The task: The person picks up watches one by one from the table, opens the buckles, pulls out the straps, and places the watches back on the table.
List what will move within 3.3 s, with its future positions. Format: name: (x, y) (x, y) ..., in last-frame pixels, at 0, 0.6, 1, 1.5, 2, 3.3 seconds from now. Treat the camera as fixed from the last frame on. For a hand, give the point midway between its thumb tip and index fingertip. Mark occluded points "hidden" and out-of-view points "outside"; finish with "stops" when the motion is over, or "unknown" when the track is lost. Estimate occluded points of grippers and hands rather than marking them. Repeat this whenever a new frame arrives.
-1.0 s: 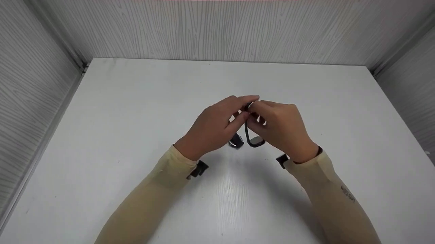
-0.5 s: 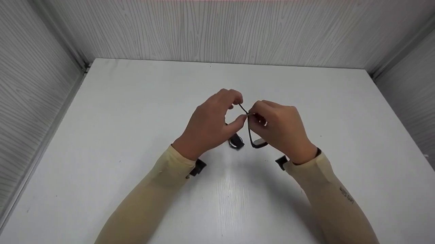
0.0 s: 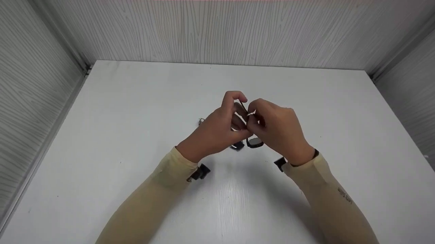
wristwatch with dark leather strap: (254, 132) (248, 136) (248, 137) (247, 140) (247, 137) (247, 130)
left hand: (246, 114) (246, 118) (246, 119) (248, 114) (248, 117) (240, 107)
right hand: (252, 111) (250, 123) (250, 124) (246, 127) (248, 126) (243, 118)

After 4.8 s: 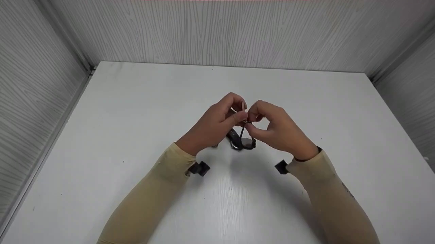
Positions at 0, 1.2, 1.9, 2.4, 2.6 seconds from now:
wristwatch with dark leather strap: (248, 134) (243, 131) (243, 128) (243, 125) (243, 124)
right hand: (247, 121) (248, 117) (248, 114) (249, 111) (251, 109)

